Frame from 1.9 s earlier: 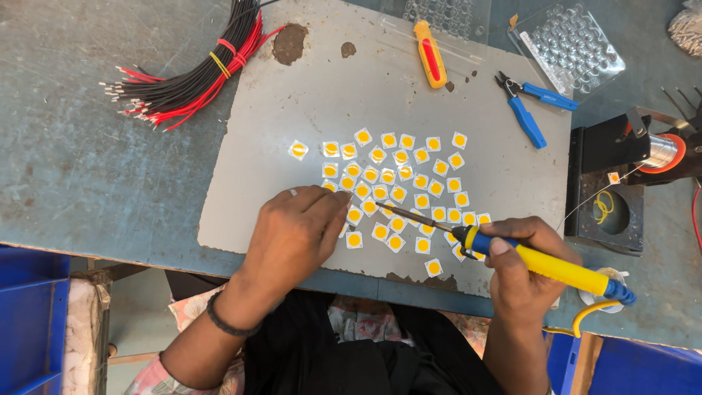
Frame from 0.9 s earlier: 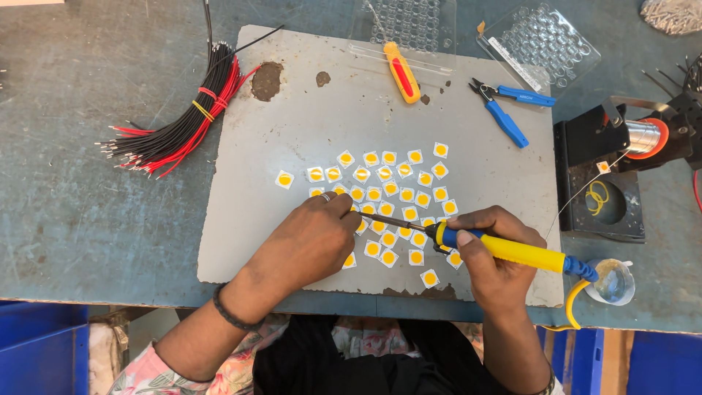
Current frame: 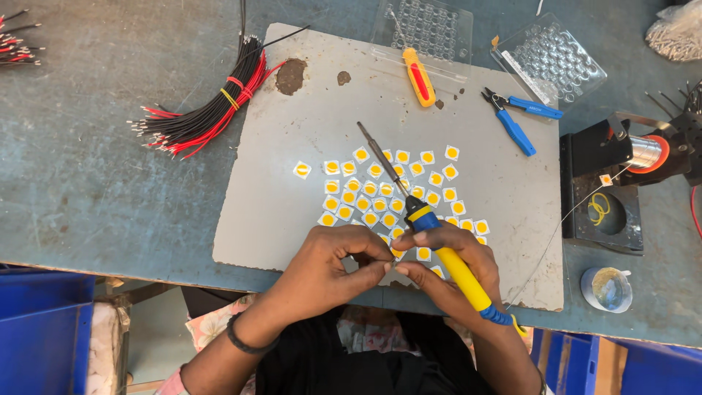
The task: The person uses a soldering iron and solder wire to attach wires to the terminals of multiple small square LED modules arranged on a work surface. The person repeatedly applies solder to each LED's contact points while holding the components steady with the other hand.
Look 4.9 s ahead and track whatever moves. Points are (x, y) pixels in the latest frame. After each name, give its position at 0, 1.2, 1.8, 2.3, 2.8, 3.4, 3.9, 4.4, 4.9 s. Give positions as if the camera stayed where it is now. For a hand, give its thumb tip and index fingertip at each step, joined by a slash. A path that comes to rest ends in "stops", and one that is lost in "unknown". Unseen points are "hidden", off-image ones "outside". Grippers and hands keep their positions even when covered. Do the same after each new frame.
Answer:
yellow and blue soldering iron: (437, 237) (437, 227) (496, 227) (482, 231) (479, 232) (491, 247) (481, 244) (496, 244) (492, 247)
left hand: (384, 269)/(385, 261) (358, 233)/(352, 225) (349, 210)/(346, 207) (349, 212)/(341, 213) (351, 210)/(344, 210) (352, 222)/(348, 219) (352, 224)/(347, 221) (355, 218)/(350, 211) (358, 219)/(356, 218)
right hand: (404, 267)/(421, 240) (413, 242)/(422, 222) (491, 222)/(489, 209) (476, 225)/(472, 216) (472, 226)/(468, 214) (480, 236)/(477, 227) (472, 237)/(469, 226) (487, 236)/(483, 226) (481, 237)/(477, 227)

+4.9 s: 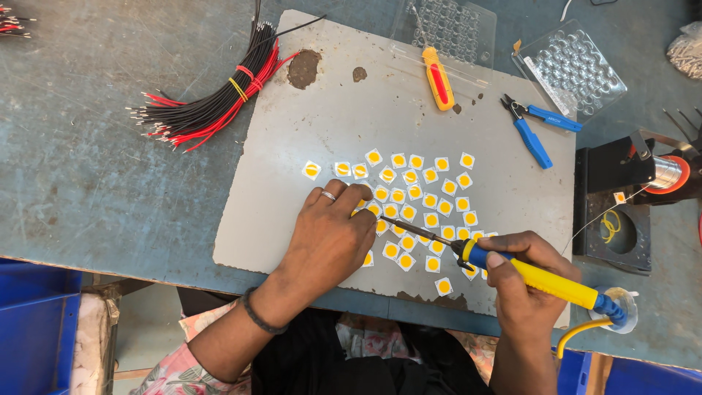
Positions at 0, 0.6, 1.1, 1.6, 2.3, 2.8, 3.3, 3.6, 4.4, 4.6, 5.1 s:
yellow and blue soldering iron: (505, 266) (500, 261) (506, 268) (505, 284) (500, 280) (486, 272) (489, 272) (504, 287) (492, 291) (502, 291) (489, 291)
left hand: (367, 228)/(364, 226) (368, 222)/(366, 217) (363, 248)/(364, 240) (367, 246)/(367, 240) (353, 242)/(349, 237) (355, 237)/(349, 233) (354, 235)/(349, 230) (361, 255)/(357, 247) (361, 256)/(357, 249) (357, 254)/(353, 247) (354, 255)/(350, 248)
right hand: (494, 254)/(490, 243) (490, 254)/(486, 242) (498, 261)/(495, 248) (493, 275)/(491, 260) (487, 271)/(484, 257) (472, 264)/(468, 251) (476, 265)/(473, 251) (492, 279)/(489, 263) (479, 281)/(475, 267) (487, 284)/(484, 268) (474, 281)/(472, 267)

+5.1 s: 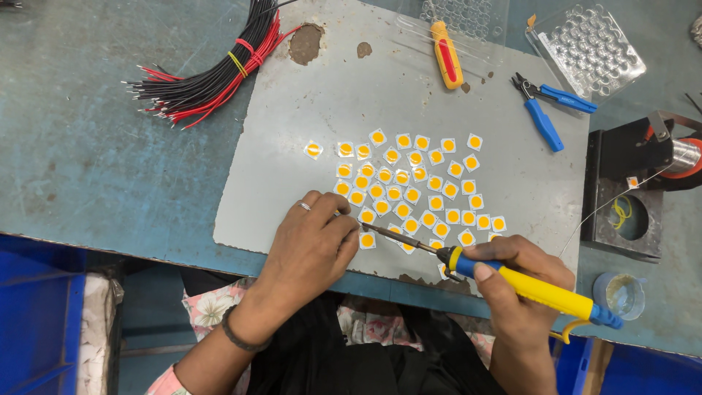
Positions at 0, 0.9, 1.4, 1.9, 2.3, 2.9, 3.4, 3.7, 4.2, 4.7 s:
yellow and blue soldering iron: (494, 273) (495, 272) (481, 272) (473, 270) (473, 268) (494, 282) (495, 277) (496, 279) (528, 282) outside
left hand: (356, 235)/(352, 228) (336, 237)/(336, 228) (329, 241)/(334, 223) (315, 233)/(327, 216) (314, 233)/(327, 216) (314, 233)/(327, 218) (316, 234)/(329, 220) (315, 234)/(328, 219) (318, 235)/(329, 221) (391, 224)/(390, 209)
right hand: (479, 263)/(477, 249) (478, 266)/(476, 250) (465, 266)/(461, 249) (456, 266)/(453, 248) (457, 265)/(453, 247) (480, 279)/(478, 263) (480, 269)/(479, 253) (480, 270)/(477, 253) (519, 277)/(516, 265) outside

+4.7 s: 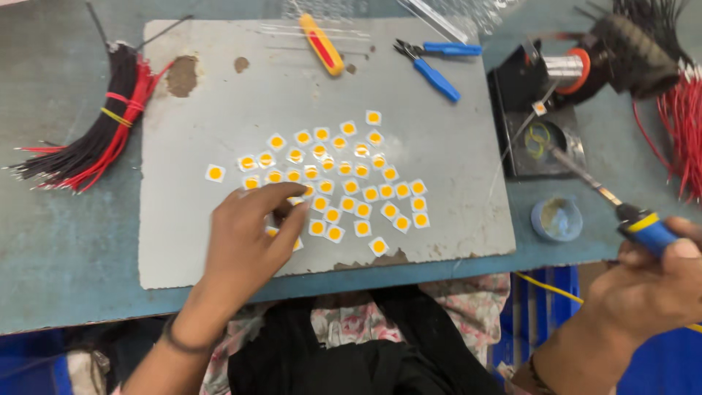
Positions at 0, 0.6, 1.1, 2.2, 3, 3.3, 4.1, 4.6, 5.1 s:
yellow and blue soldering iron: (642, 225) (680, 233) (690, 223) (436, 263) (405, 257) (319, 249) (300, 202) (403, 145) (430, 129)
thin silver solder wire: (509, 148) (532, 123) (524, 125) (344, 312) (294, 295) (385, 258) (321, 302) (222, 309) (219, 300)
left hand: (308, 211)/(303, 197) (518, 151)/(508, 147) (513, 155)/(506, 154) (292, 300)/(289, 297) (255, 339)/(260, 322) (259, 309)/(255, 294) (218, 252)/(210, 234) (191, 170)/(183, 171) (218, 192)/(209, 194)
right hand: (682, 250)/(665, 234) outside/(667, 284) outside/(668, 270) (421, 297)/(427, 274) (374, 286)/(395, 234) (289, 285)/(295, 272) (282, 215)/(281, 216) (391, 158)/(407, 122) (422, 126)/(424, 119)

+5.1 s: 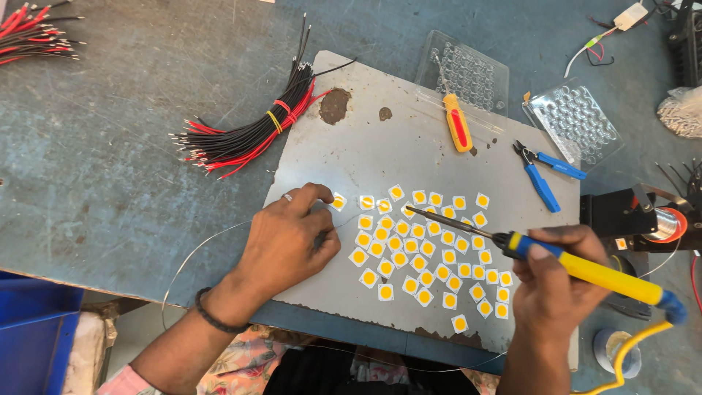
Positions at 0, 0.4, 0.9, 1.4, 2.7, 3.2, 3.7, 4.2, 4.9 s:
yellow and blue soldering iron: (551, 255) (516, 243) (502, 241) (511, 246) (503, 258) (502, 258) (519, 283) (512, 280) (518, 287)
left hand: (330, 233)/(322, 232) (329, 237)/(321, 237) (330, 237)/(321, 239) (331, 237)/(325, 237) (337, 246)/(330, 244) (341, 245)/(335, 241) (343, 262)/(339, 253) (342, 263)/(339, 255) (349, 266)/(345, 260)
right hand: (545, 249)/(546, 243) (502, 239)/(507, 228) (487, 236)/(491, 227) (494, 241)/(500, 229) (487, 255)/(494, 244) (488, 255)/(495, 243) (503, 276)/(507, 267) (494, 275)/(498, 264) (501, 282)/(505, 273)

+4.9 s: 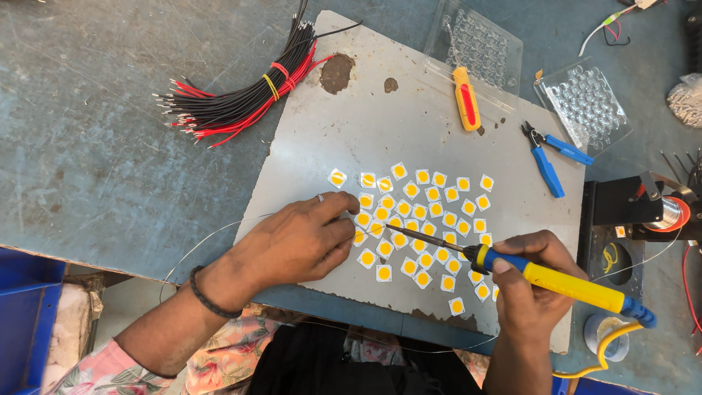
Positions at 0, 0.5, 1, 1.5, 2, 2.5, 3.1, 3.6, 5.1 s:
yellow and blue soldering iron: (520, 269) (520, 264) (524, 269) (516, 271) (514, 273) (504, 272) (508, 279) (501, 278) (512, 240)
left hand: (347, 242)/(343, 237) (348, 239)/(343, 233) (337, 231)/(332, 225) (324, 253)/(320, 246) (341, 257)/(333, 253) (342, 259)/(334, 257) (342, 263)/(335, 262) (344, 261)/(336, 259) (346, 213)/(342, 205)
right hand: (503, 263)/(507, 254) (500, 258)/(505, 249) (504, 263)/(509, 254) (499, 265)/(504, 253) (496, 267)/(501, 258) (480, 265)/(486, 250) (488, 273)/(494, 261) (481, 274)/(487, 262) (505, 233)/(502, 220)

